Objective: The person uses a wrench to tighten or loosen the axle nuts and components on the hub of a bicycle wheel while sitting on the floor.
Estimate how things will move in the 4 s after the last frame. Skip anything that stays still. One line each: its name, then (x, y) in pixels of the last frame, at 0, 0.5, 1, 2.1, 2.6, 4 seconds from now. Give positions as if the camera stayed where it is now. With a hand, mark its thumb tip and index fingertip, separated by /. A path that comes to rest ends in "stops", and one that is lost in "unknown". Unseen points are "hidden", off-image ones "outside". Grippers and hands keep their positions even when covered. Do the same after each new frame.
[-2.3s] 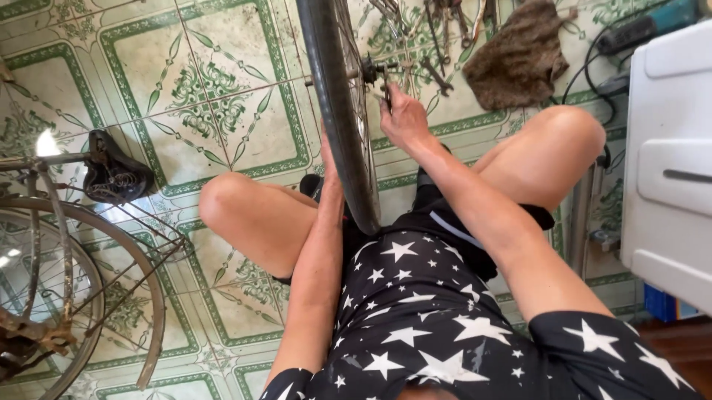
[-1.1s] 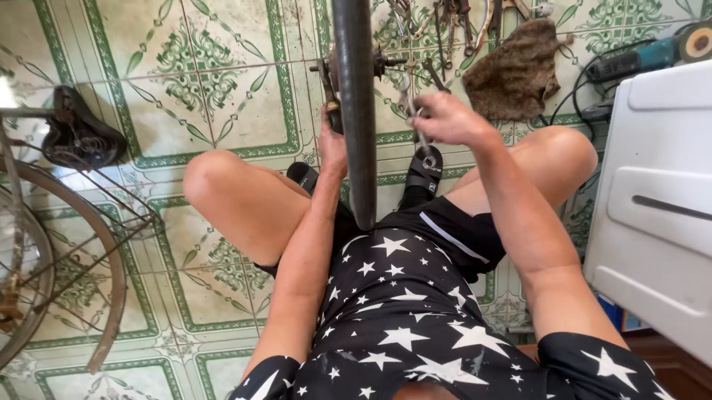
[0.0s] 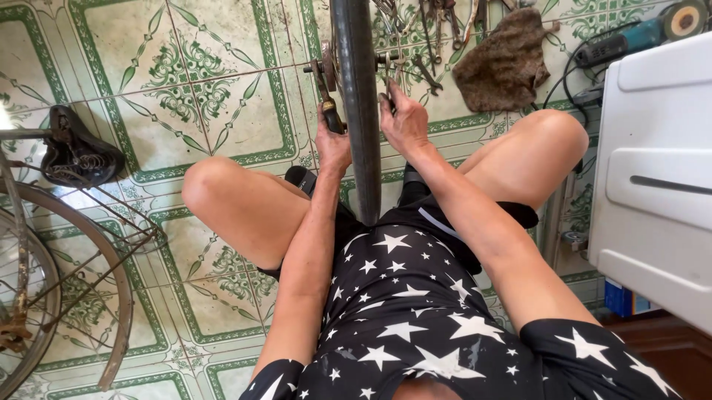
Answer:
bicycle wheel with black tire: (356, 78) (346, 77) (328, 83) (326, 79) stops
silver combination wrench: (390, 96) (393, 78) (379, 62) (395, 92) (387, 95) (423, 96)
left hand: (359, 125)/(320, 108) (352, 128)/(319, 107) (329, 122)/(336, 129) (340, 129)/(332, 123) (340, 133)/(326, 123) (344, 128)/(335, 132)
right hand: (384, 99)/(387, 80) (379, 73)/(383, 62) (380, 60)/(368, 41) (389, 97)/(389, 94) (382, 94)/(378, 89) (418, 95)/(417, 85)

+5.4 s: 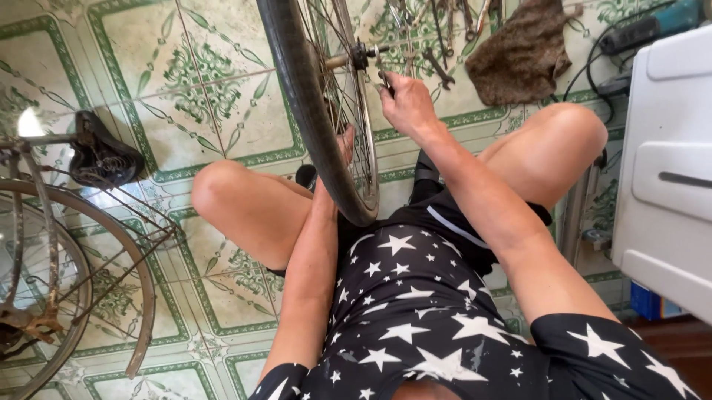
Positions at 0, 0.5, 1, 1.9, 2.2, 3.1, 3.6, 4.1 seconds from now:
bicycle wheel with black tire: (326, 76) (321, 76) (313, 75) (338, 69) (344, 65) (331, 70) (317, 68) (332, 71)
silver combination wrench: (388, 82) (388, 45) (381, 28) (414, 84) (404, 69) (387, 73) (379, 15) (418, 82)
adjustable wrench with black and yellow handle: (332, 109) (330, 106) (324, 106) (323, 94) (323, 91) (325, 97) (326, 100) hidden
left hand: (350, 131)/(349, 133) (347, 131)/(343, 124) (347, 120)/(333, 112) (329, 108)/(333, 100) (355, 114)/(317, 94) (349, 123)/(342, 121) (343, 125)/(338, 125) (350, 116)/(347, 117)
right hand: (380, 83)/(381, 74) (382, 46)/(375, 32) (383, 38)/(371, 21) (399, 75)/(398, 74) (398, 62)/(398, 62) (379, 76)/(380, 57) (389, 32)/(375, 15) (413, 85)/(415, 78)

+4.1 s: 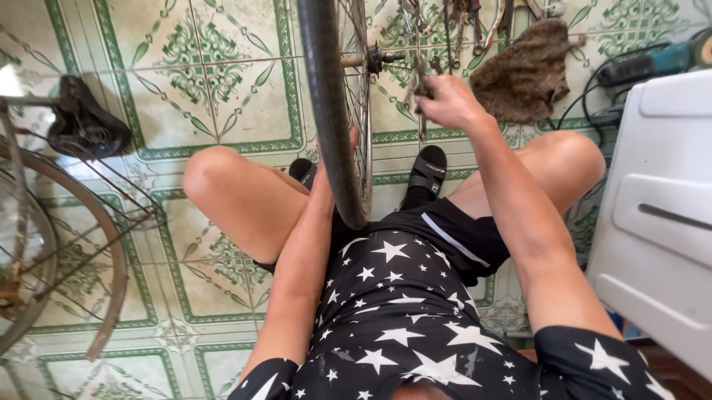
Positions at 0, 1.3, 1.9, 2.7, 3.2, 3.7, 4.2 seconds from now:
bicycle wheel with black tire: (337, 78) (355, 77) (344, 77) (335, 78) (343, 75) (362, 74) (366, 77)
silver combination wrench: (422, 98) (398, 95) (393, 77) (414, 89) (429, 92) (413, 72) (393, 94)
left hand: (351, 124)/(348, 124) (360, 121)/(324, 99) (331, 111)/(341, 110) (341, 133)/(342, 136) (337, 109)/(338, 99) (367, 120)/(326, 99) (367, 121)/(325, 105)
right hand: (417, 100)/(420, 93) (393, 97)/(399, 77) (384, 76)/(385, 67) (407, 93)/(409, 81) (420, 82)/(422, 81) (407, 68)/(422, 68) (387, 97)/(391, 86)

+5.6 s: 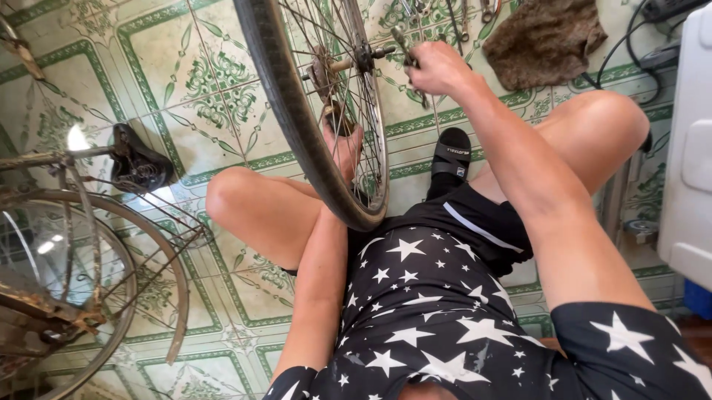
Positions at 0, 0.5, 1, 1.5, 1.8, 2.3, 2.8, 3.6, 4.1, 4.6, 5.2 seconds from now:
bicycle wheel with black tire: (323, 78) (345, 78) (373, 73) (339, 72) (331, 74) (333, 78) (358, 74) (383, 64) (375, 68) (341, 78) (359, 78)
silver combination wrench: (411, 62) (418, 82) (406, 70) (391, 87) (390, 50) (407, 32) (438, 95) (418, 79) (403, 87) (389, 80) (425, 102)
adjustable wrench with black and yellow handle: (333, 109) (325, 93) (337, 101) hidden hidden hidden (335, 101) (344, 100) (340, 100) stops
left hand: (352, 127)/(329, 109) (351, 118)/(334, 100) (365, 125)/(330, 104) (357, 130)/(343, 115) (356, 137)/(343, 122) (359, 138)/(345, 126) (369, 121)/(331, 102) (373, 123)/(333, 100) (375, 121)/(332, 103) (343, 116)/(343, 112) (373, 124)/(330, 104)
right hand: (411, 65)/(414, 66) (408, 76)/(410, 75) (406, 73)/(414, 77) (384, 96)/(384, 77) (382, 56)/(373, 41) (404, 39)/(399, 27) (424, 91)/(431, 83) (389, 73)/(416, 72) (395, 96)/(398, 89) (385, 79)/(386, 70) (422, 102)/(426, 98)

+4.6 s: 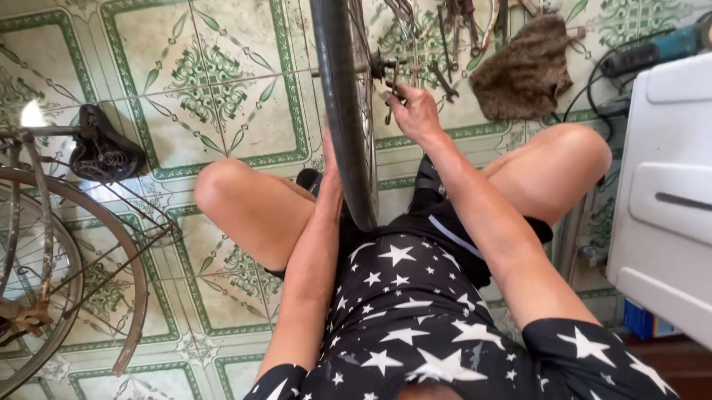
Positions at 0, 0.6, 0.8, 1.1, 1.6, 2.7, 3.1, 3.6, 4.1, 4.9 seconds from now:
bicycle wheel with black tire: (345, 82) (363, 84) (363, 82) (355, 82) (336, 78) (329, 83) (332, 78) (344, 81) (383, 77) (388, 77)
silver combination wrench: (393, 90) (425, 115) (437, 108) (426, 101) (407, 89) (399, 57) (439, 65) (413, 102) (419, 95) hidden
adjustable wrench with black and yellow handle: (340, 105) (337, 107) (337, 104) (332, 102) (334, 111) (334, 114) (341, 112) (349, 110) (356, 107) (356, 85)
left hand: (342, 119)/(342, 115) (371, 130)/(330, 106) (372, 129)/(331, 105) (360, 128)/(333, 106) (352, 142)/(342, 129) (351, 137)/(340, 120) (350, 131)/(345, 127) (327, 112)/(348, 114) (377, 130)/(359, 112) (379, 115)/(347, 86)
right hand: (389, 89)/(391, 80) (423, 114)/(426, 112) (428, 105)/(434, 97) (420, 113)/(426, 106) (404, 95)/(405, 88) (400, 52)/(393, 44) (434, 71)/(445, 69) (407, 100)/(410, 95) (410, 99)/(425, 109) (399, 83)/(402, 74)

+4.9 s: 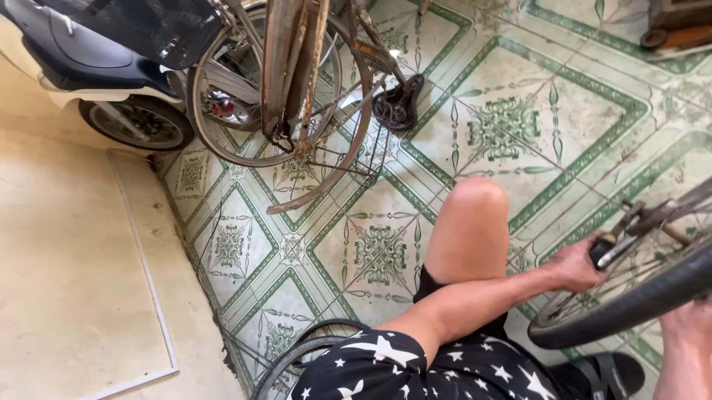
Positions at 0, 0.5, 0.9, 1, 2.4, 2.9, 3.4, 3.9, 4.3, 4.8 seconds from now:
bicycle wheel with black tire: (656, 261) outside (619, 235) (615, 231) (596, 220) (599, 227) (591, 217) (613, 236) (634, 253) (615, 240)
silver combination wrench: hidden hidden (701, 273) (696, 273) (667, 280) (687, 278) outside (679, 329) (674, 309) (659, 291)
adjustable wrench with black and yellow handle: (614, 236) (584, 244) hidden hidden (567, 241) (571, 245) (562, 236) (573, 230) (581, 240) (570, 234)
left hand: (608, 275)/(603, 228) (585, 269)/(579, 241) (573, 245)/(583, 253) (571, 245)/(578, 254) (558, 272)/(566, 256) (559, 268)/(569, 256) (540, 257)/(548, 256) (571, 266)/(566, 226) (588, 282)/(570, 231) (571, 270)/(561, 228)
right hand: (658, 274)/(669, 271) (673, 266)/(698, 254) (695, 286)/outside (693, 281)/outside (657, 277)/(654, 280) (694, 288)/(700, 262) outside (671, 322)/(678, 321) (663, 302)/(677, 304) (653, 284)/(684, 278)

